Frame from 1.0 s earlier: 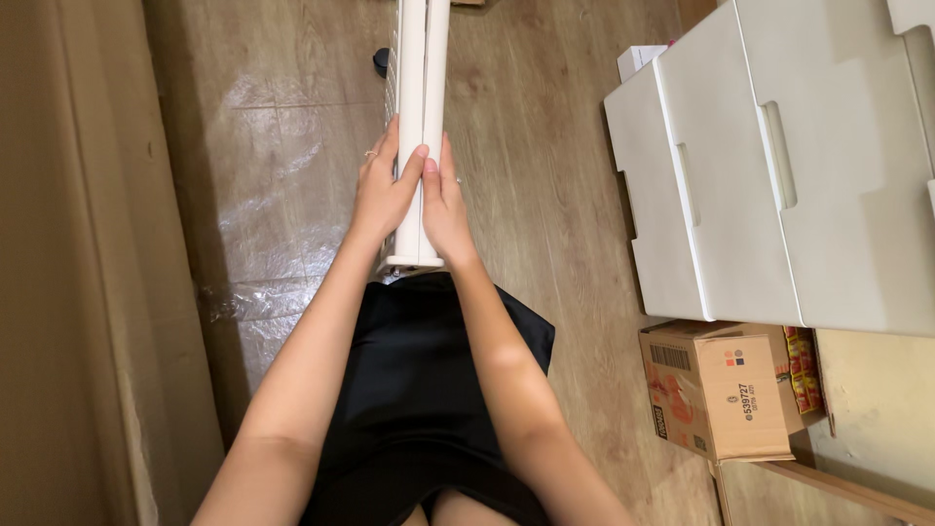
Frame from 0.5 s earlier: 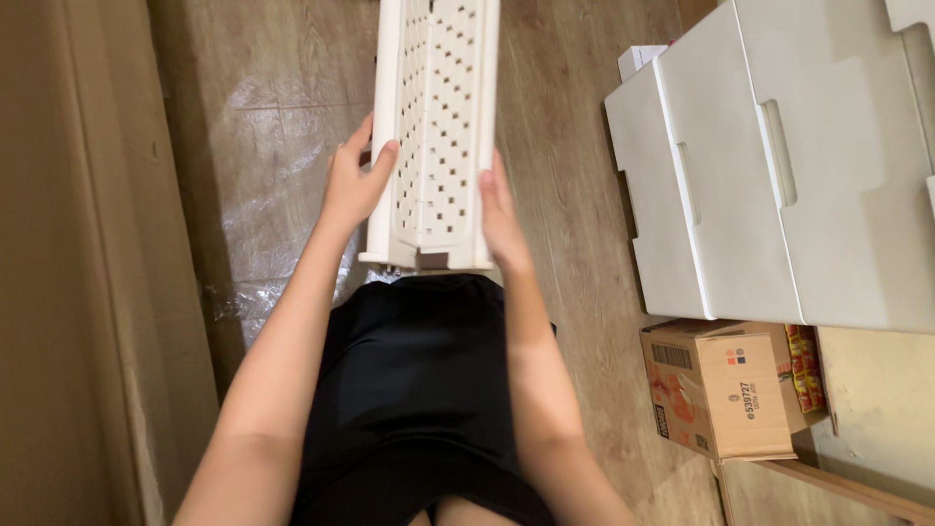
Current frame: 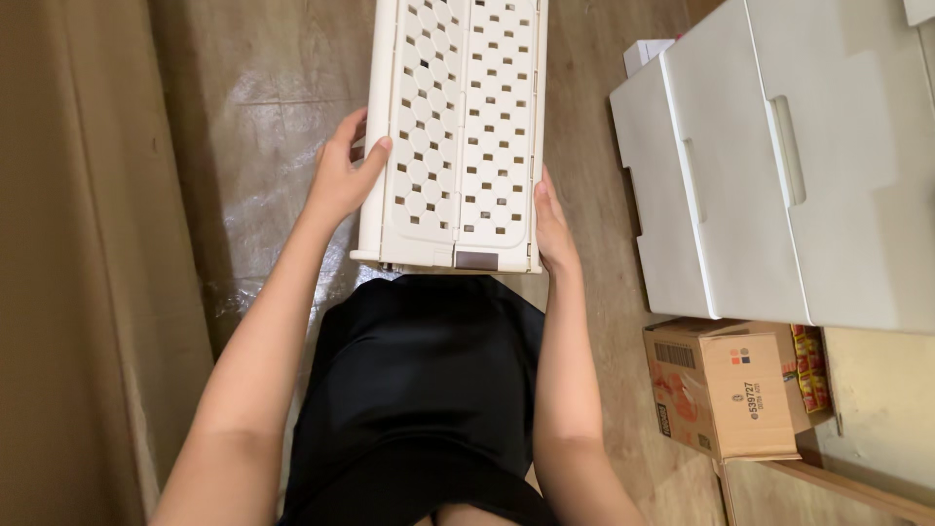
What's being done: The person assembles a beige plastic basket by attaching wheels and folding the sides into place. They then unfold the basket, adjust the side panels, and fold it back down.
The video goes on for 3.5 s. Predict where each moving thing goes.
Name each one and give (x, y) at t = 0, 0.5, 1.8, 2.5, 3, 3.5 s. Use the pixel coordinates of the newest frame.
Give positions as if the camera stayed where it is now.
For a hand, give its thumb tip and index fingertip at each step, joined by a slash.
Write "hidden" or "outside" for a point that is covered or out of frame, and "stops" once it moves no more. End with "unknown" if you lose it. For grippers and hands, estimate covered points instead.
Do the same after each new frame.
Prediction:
beige folding plastic basket with wheels: (459, 129) (444, 119) (464, 122) (453, 129) (451, 142) (469, 173)
left hand: (387, 140)/(371, 105) (417, 141)/(397, 103) (418, 134)/(392, 79) (463, 195)/(433, 138) (481, 218)/(463, 199) (483, 270)/(478, 255)
right hand: (541, 182)/(529, 157) (489, 162)/(491, 137) (511, 180)/(526, 144) (533, 164)/(532, 105) (556, 156)/(539, 109) (564, 139)/(569, 109)

